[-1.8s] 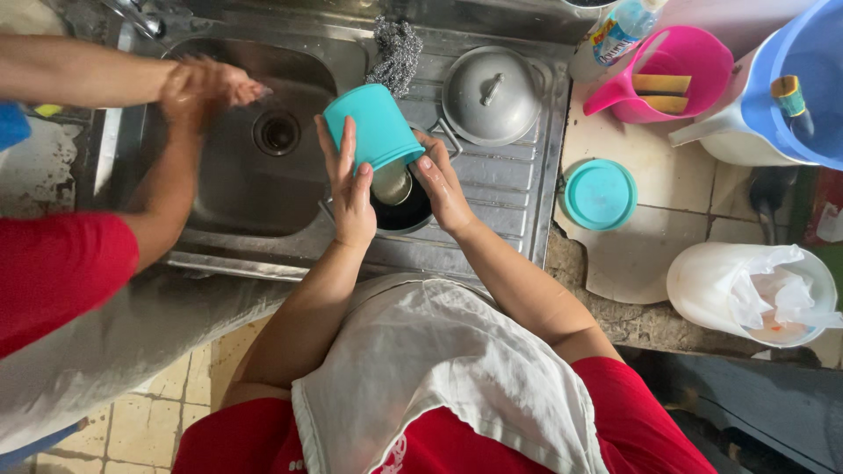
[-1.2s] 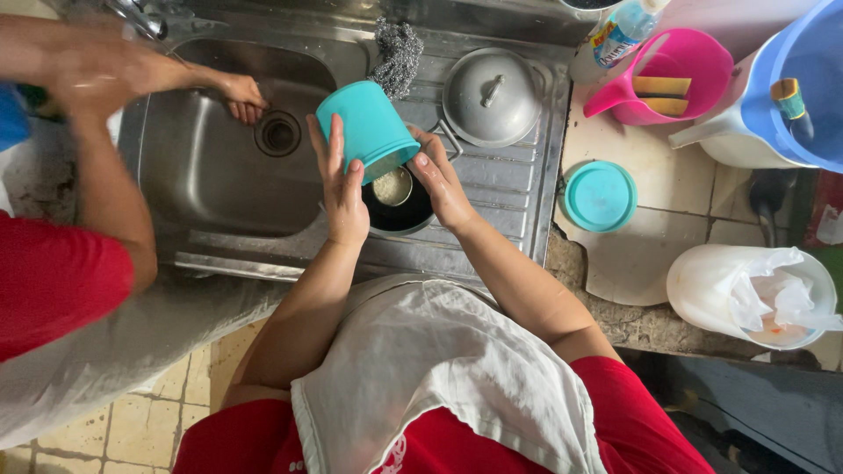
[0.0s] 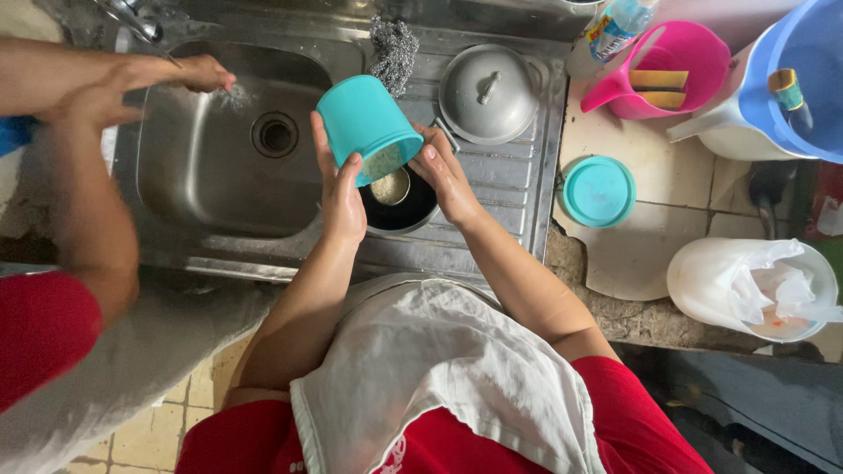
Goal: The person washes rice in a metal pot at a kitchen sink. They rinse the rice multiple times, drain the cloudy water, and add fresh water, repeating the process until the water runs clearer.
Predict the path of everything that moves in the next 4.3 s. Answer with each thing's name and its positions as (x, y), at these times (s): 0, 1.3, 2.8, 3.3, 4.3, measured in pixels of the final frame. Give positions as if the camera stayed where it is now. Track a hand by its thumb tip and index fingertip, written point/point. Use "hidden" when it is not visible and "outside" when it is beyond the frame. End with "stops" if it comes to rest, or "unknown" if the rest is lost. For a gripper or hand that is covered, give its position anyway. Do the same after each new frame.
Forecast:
teal plastic container: (367, 128) (367, 132) (295, 122) (334, 138) (369, 137)
left hand: (357, 155)/(314, 117) (353, 167)/(322, 115) (292, 160)/(286, 145) (332, 187)/(272, 119) (363, 166)/(326, 121)
right hand: (431, 148)/(411, 129) (435, 118)/(409, 107) (388, 206)/(385, 158) (402, 165)/(397, 136) (420, 140)/(419, 142)

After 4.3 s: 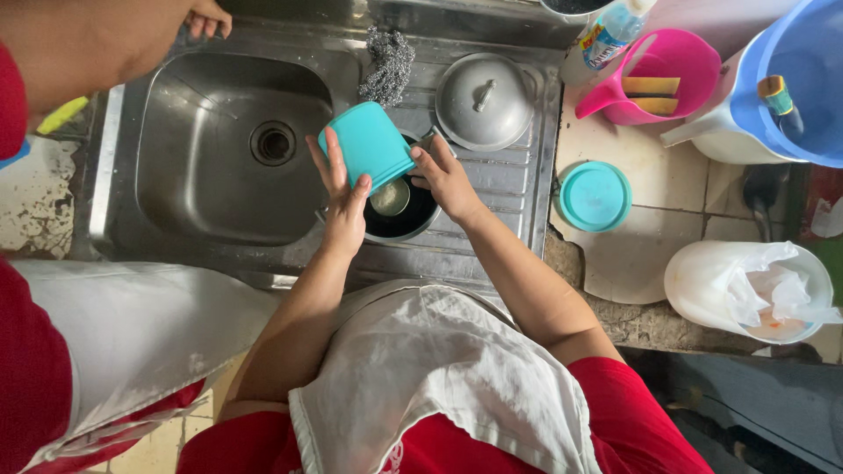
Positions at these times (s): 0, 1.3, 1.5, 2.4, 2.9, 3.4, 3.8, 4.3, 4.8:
teal plastic container: (367, 146) (360, 146) (347, 147) (449, 127) (428, 161) (425, 176) (536, 172) (508, 197) (508, 197)
left hand: (361, 175)/(325, 130) (350, 173)/(313, 130) (312, 157)/(292, 129) (349, 168)/(365, 144) (441, 215)/(376, 140) (403, 175)/(376, 122) (375, 169)/(356, 125) (287, 205)/(277, 186) (301, 230)/(288, 214)
right hand: (418, 148)/(416, 151) (410, 142)/(409, 141) (405, 135)/(390, 135) (450, 190)/(476, 152) (434, 208)/(459, 176) (439, 227)/(465, 200) (531, 214)/(560, 200) (464, 214)/(464, 165) (405, 206)/(373, 170)

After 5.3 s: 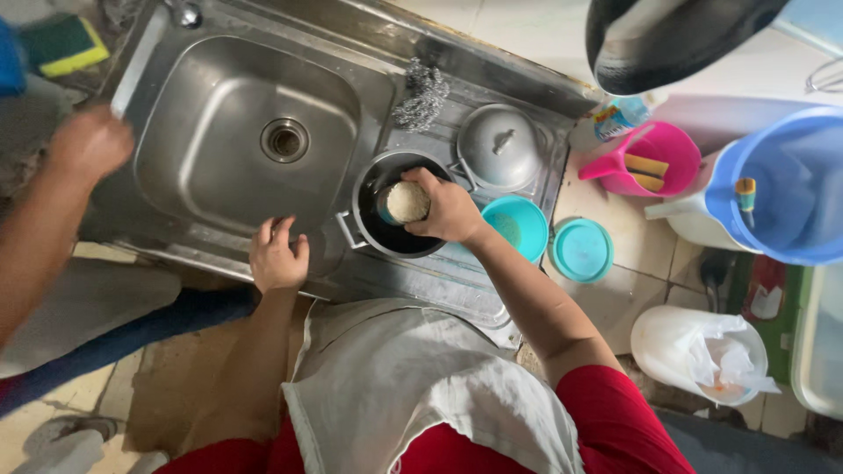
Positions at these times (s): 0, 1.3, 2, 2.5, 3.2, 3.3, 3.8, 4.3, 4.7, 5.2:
tin can with teal label: (403, 203) (577, 242) (571, 234) (526, 220) (440, 223) (436, 219) (404, 221) (407, 212) (410, 205) (410, 205)
right hand: (408, 230)/(405, 177) (584, 272)/(603, 223) (578, 265)/(607, 216) (532, 252)/(545, 194) (415, 205)/(414, 209) (412, 205)/(413, 200) (396, 191)/(403, 186) (397, 220)/(398, 212) (416, 201)/(413, 196) (569, 224)/(573, 220)

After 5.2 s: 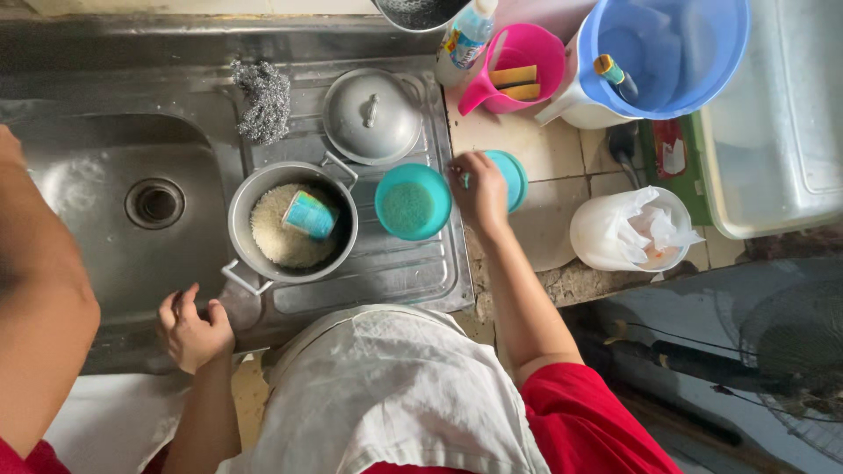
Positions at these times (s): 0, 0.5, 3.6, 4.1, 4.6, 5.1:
teal plastic container: (412, 201) (412, 201) (465, 169) (462, 149) (463, 147) (465, 169)
round teal lid: (502, 180) (495, 163) (477, 149) (476, 133) (471, 134) (478, 152)
two-handled metal pot: (292, 222) (292, 222) (292, 222) (292, 222) (292, 222) (261, 222)
left hand: (213, 303)/(197, 291) (211, 306)/(193, 291) (174, 308)/(156, 296) (174, 301)/(154, 291) (186, 293)/(168, 285) (219, 262)/(214, 249)
right hand: (450, 172)/(452, 167) (503, 194)/(508, 194) (435, 153)/(464, 107) (440, 145)/(472, 94) (425, 133)/(457, 86) (446, 161)/(478, 115)

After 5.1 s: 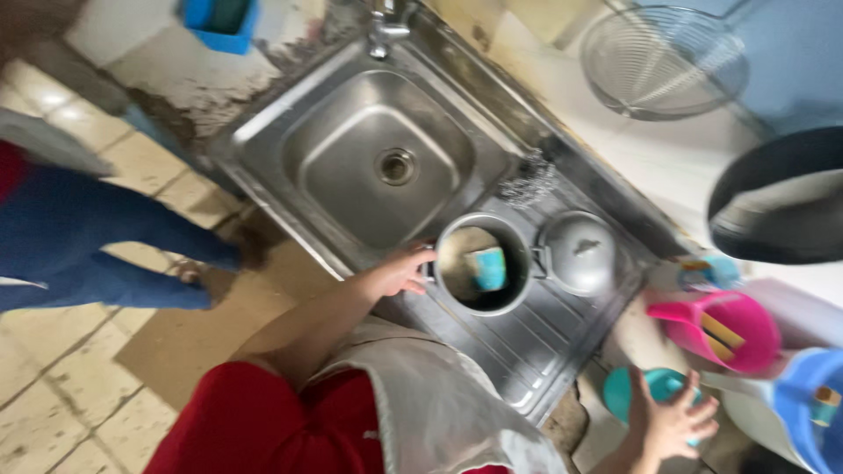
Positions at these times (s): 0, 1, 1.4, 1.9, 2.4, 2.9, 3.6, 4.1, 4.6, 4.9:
teal plastic container: (645, 398) (612, 302) stops
round teal lid: (672, 402) (623, 294) stops
two-handled metal pot: (482, 265) (378, 123) (383, 131) (402, 119) (405, 124) (396, 112) stops
tin can with teal label: (487, 269) (487, 269) (487, 269) (487, 269) (395, 109) (398, 114) (420, 114) (411, 106) (408, 133) (404, 128)
chrome faucet handle: (403, 12) (403, 12) (416, 22) (438, 54) stops
left hand: (436, 257)/(434, 242) (359, 151)/(358, 132) (364, 151)/(360, 143) (379, 136)/(377, 131) (377, 138)/(375, 134) (375, 126)/(364, 109) (414, 85)/(418, 84) (414, 91)/(421, 113) (408, 101)/(411, 125) (406, 102)/(414, 122)
right hand: (633, 373)/(694, 376) (420, 88)/(439, 58) (416, 45)/outside (424, 64)/(427, 57) (399, 87)/(401, 90) (400, 105)/(415, 105) (425, 111)/(427, 121) (399, 106)/(411, 102) (422, 112)/(422, 119) (409, 106)/(414, 112)

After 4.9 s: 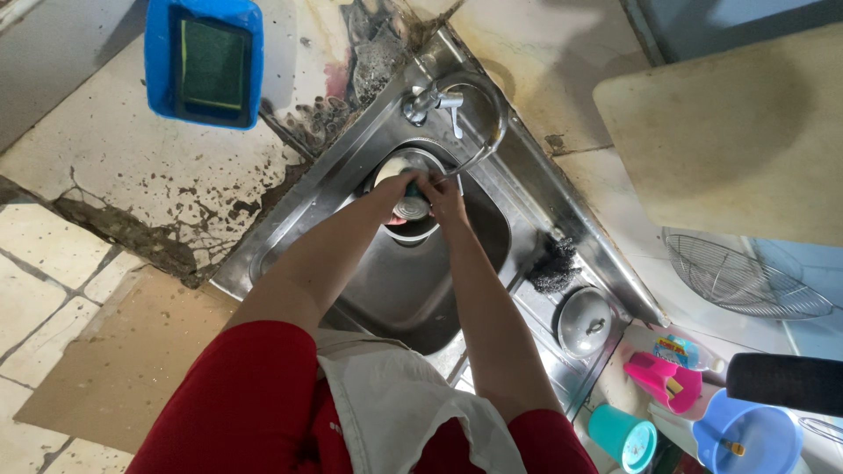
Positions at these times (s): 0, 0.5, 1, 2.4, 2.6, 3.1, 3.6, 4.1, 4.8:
two-handled metal pot: (408, 194) (408, 194) (408, 194) (408, 194) (408, 194) (408, 194) (408, 194) (408, 194) (426, 191)
tin can with teal label: (412, 201) (419, 186) (424, 179) (437, 209) (426, 177) (427, 179) (457, 203) (546, 338) (542, 347)
left hand: (416, 171)/(419, 186) (409, 166)/(412, 171) (408, 166)/(411, 174) (426, 193)/(429, 187) (409, 186)/(413, 182) (411, 179)/(416, 173) (421, 184)/(429, 174) (376, 222)/(365, 210) (396, 210)/(389, 165)
right hand: (422, 181)/(423, 180) (420, 206)/(424, 190) (417, 199)/(425, 197) (450, 189)/(428, 190) (440, 174)/(436, 178) (457, 174)/(446, 179) (481, 213)/(477, 206) (542, 342)/(543, 342) (444, 221)/(457, 202)

